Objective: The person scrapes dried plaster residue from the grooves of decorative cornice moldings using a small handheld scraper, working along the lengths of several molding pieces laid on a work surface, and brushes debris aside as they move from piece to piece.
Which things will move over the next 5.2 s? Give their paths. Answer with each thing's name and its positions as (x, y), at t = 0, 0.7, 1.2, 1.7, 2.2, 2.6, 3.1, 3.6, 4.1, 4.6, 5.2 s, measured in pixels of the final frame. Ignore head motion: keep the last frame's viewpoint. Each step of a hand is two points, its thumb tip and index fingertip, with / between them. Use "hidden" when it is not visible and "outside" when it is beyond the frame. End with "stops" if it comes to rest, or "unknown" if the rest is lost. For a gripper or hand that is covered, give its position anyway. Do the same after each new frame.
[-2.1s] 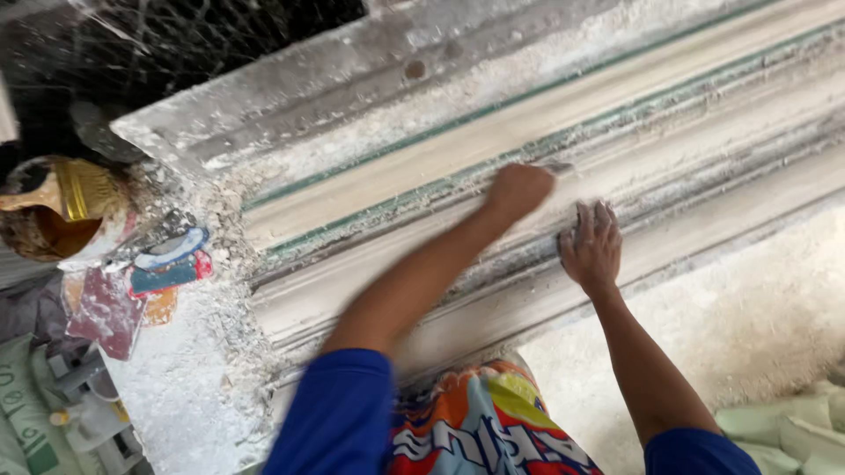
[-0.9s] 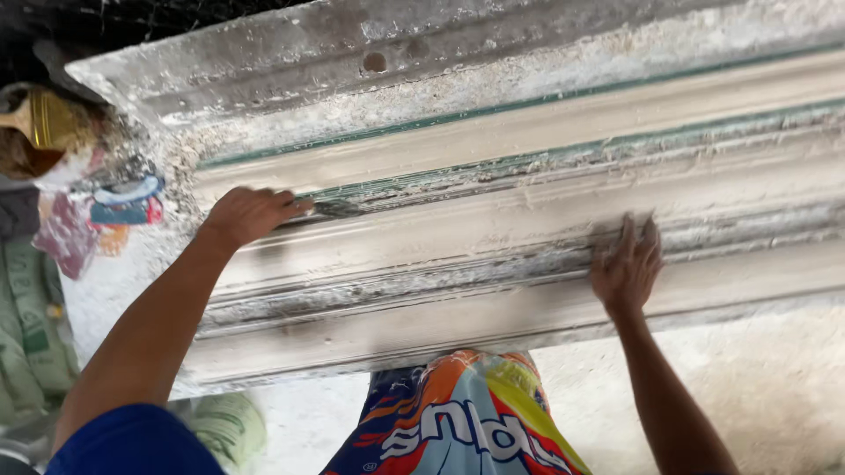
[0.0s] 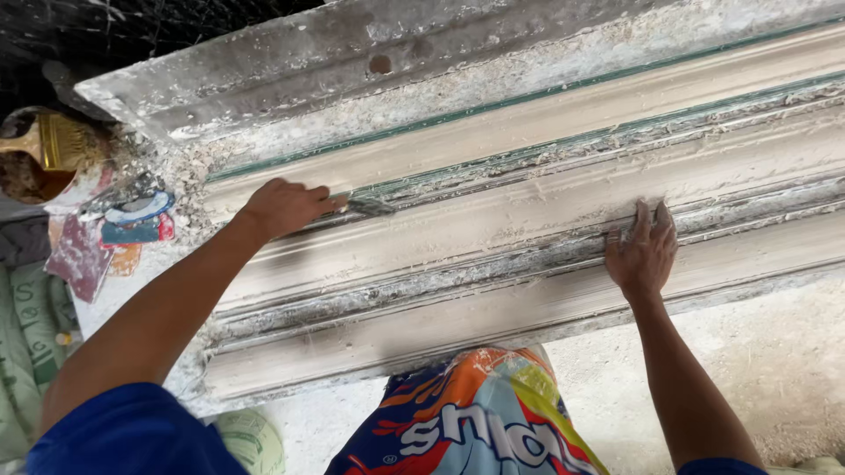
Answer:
small metal scraper: (354, 205) (450, 189) (443, 189) (443, 194) (506, 181) (515, 178) (554, 159) (476, 199) (714, 141) (486, 169) (558, 149)
left hand: (325, 203)/(358, 195) (410, 194)/(432, 185) (397, 192)/(422, 186) (421, 194)/(441, 182) (486, 181)/(499, 170) (497, 192)/(510, 168) (538, 178)/(548, 157) (433, 224)/(469, 199) (691, 157)/(681, 159) (477, 185)/(474, 162) (545, 167)/(543, 151)
right hand: (618, 228)/(645, 199) (621, 234)/(647, 204) (620, 233)/(648, 203) (618, 237)/(645, 204) (614, 242)/(643, 210) (617, 235)/(642, 202) (615, 233)/(637, 201) (611, 234)/(635, 201) (607, 233)/(632, 202) (743, 202)/(765, 177) (750, 188)/(780, 159)

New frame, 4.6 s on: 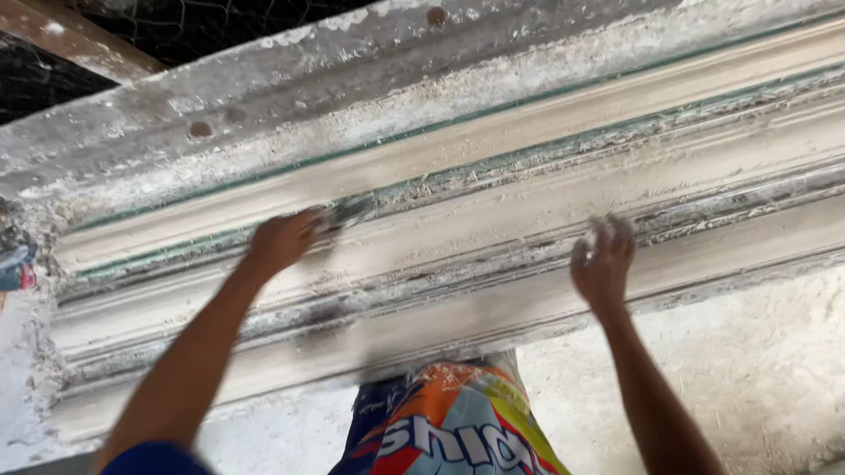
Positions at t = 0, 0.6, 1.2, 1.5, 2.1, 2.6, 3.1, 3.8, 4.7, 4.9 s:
small metal scraper: (341, 215) (403, 196) (579, 154) (445, 210) (640, 150) (399, 199) (713, 111) (649, 124) (829, 104) (788, 113)
left hand: (329, 231)/(330, 209) (388, 213)/(392, 198) (558, 164)/(560, 162) (412, 223)/(438, 207) (622, 157)/(619, 158) (385, 217)/(383, 197) (688, 126)/(673, 125) (643, 138)/(625, 138) (825, 120)/(816, 117) (774, 122)/(774, 118)
right hand: (577, 242)/(591, 219) (589, 227)/(612, 200) (597, 232)/(614, 203) (590, 237)/(609, 209) (597, 237)/(613, 207) (594, 233)/(610, 205) (652, 227)/(663, 198) (785, 183)/(800, 155) (793, 192)/(806, 161) (793, 195)/(806, 162)

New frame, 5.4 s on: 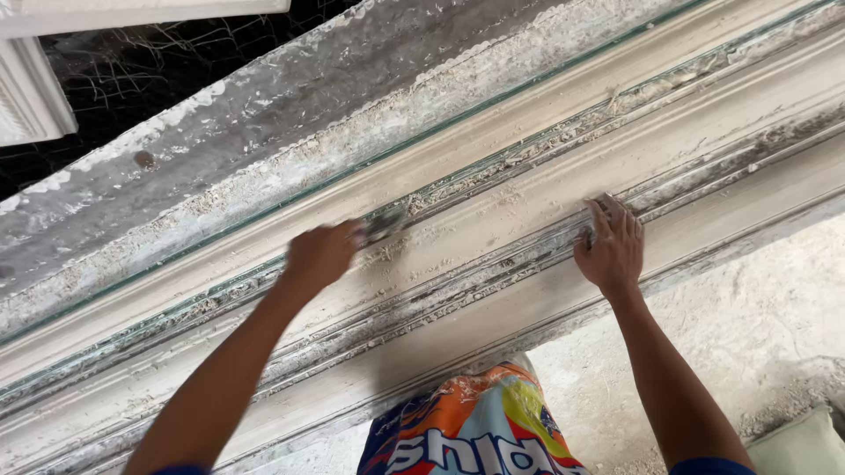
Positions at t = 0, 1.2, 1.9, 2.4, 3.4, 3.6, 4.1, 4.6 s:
small metal scraper: (376, 227) (608, 116) (656, 90) (515, 162) (657, 95) (579, 133) (620, 113) (647, 100)
left hand: (360, 242)/(362, 227) (592, 132)/(591, 125) (640, 103)/(626, 106) (506, 176)/(505, 158) (633, 109)/(626, 110) (570, 143)/(564, 131) (613, 126)/(600, 119) (635, 113)/(623, 111)
right hand: (589, 231)/(591, 199) (601, 227)/(611, 192) (750, 148)/(755, 112) (750, 149)/(754, 119) (760, 149)/(764, 114) (751, 154)/(759, 122) stops

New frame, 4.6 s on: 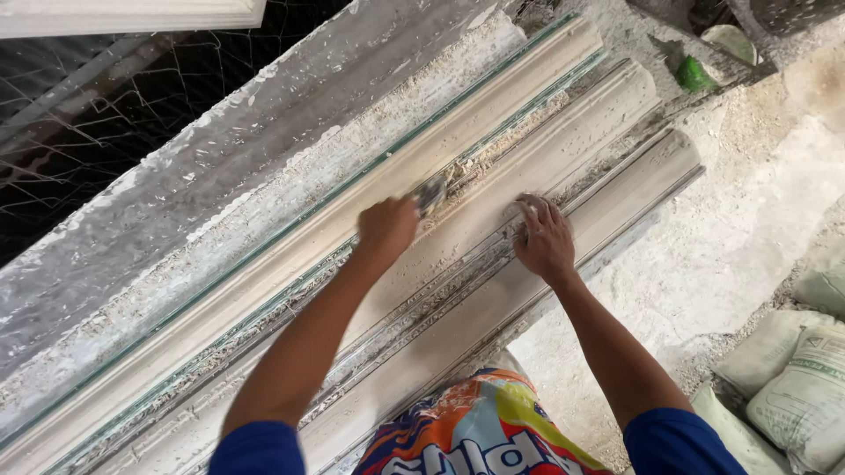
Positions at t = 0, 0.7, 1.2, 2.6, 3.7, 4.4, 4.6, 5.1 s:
small metal scraper: (426, 197) (450, 182) (458, 183) (434, 198) (402, 231) (456, 195) (510, 159) (598, 99)
wide cornice molding with gray edges: (367, 306) (367, 306) (367, 306) (425, 272) (427, 289) (436, 290) (451, 284) (469, 268)
left hand: (417, 211)/(411, 208) (425, 203)/(422, 203) (434, 207)/(431, 188) (417, 231)/(418, 203) (368, 264)/(395, 245) (443, 217)/(459, 200) (490, 177)/(496, 163) (582, 108)/(586, 101)
right hand: (524, 230)/(518, 201) (522, 238)/(522, 206) (518, 237)/(517, 208) (642, 101)/(645, 121) (662, 130)/(657, 146) (660, 122)/(657, 139) (660, 121)/(655, 138) (661, 115)/(658, 132)

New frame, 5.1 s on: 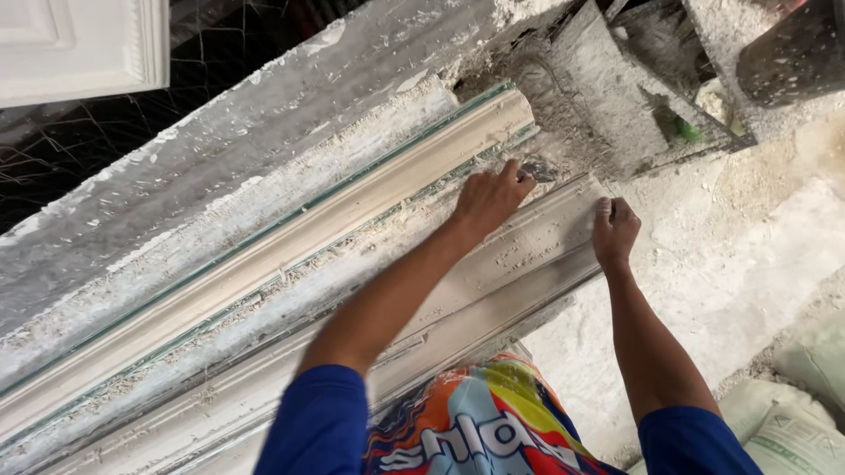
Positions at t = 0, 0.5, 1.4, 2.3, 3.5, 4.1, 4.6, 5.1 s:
small metal scraper: (531, 173) (339, 240) (319, 361) outside outside outside outside outside
wide cornice molding with gray edges: (363, 336) (337, 329) (72, 453) stops
left hand: (513, 180)/(519, 172) (337, 266)/(326, 245) (334, 387)/(308, 377) outside outside outside outside outside
right hand: (604, 191)/(603, 206) (594, 162)/(596, 185) (434, 210)/(434, 201) outside outside outside outside outside

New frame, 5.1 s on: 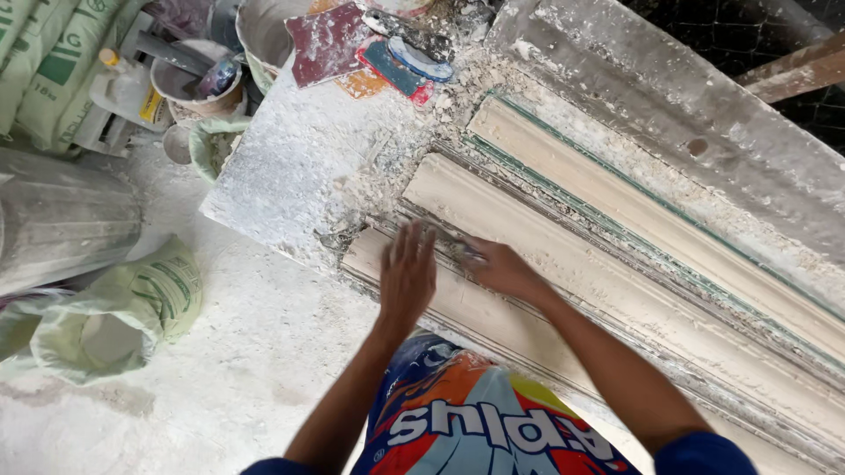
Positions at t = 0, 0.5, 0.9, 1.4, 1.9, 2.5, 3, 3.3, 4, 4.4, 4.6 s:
small metal scraper: (458, 245) (439, 229) (463, 240) (476, 232) (455, 218) (510, 259) (473, 252) (479, 268) (510, 284) (709, 391) (603, 316)
left hand: (427, 255)/(428, 231) (427, 271)/(429, 260) (441, 261)/(446, 244) (453, 220)/(464, 215) (443, 215)/(448, 213) (498, 257)/(495, 253) (446, 235)/(474, 243) (451, 263)/(477, 264) (499, 279)/(519, 274) (683, 380)/(683, 374) (596, 317)/(593, 309)
right hand: (462, 258)/(460, 236) (446, 249)/(449, 237) (498, 317)/(505, 292) (608, 347)/(631, 342) (617, 347)/(642, 346) (616, 361)/(640, 355) (612, 363)/(636, 356) (611, 359)/(633, 354) (604, 356)/(622, 352) (630, 385)/(646, 375) (728, 420)/(742, 415)

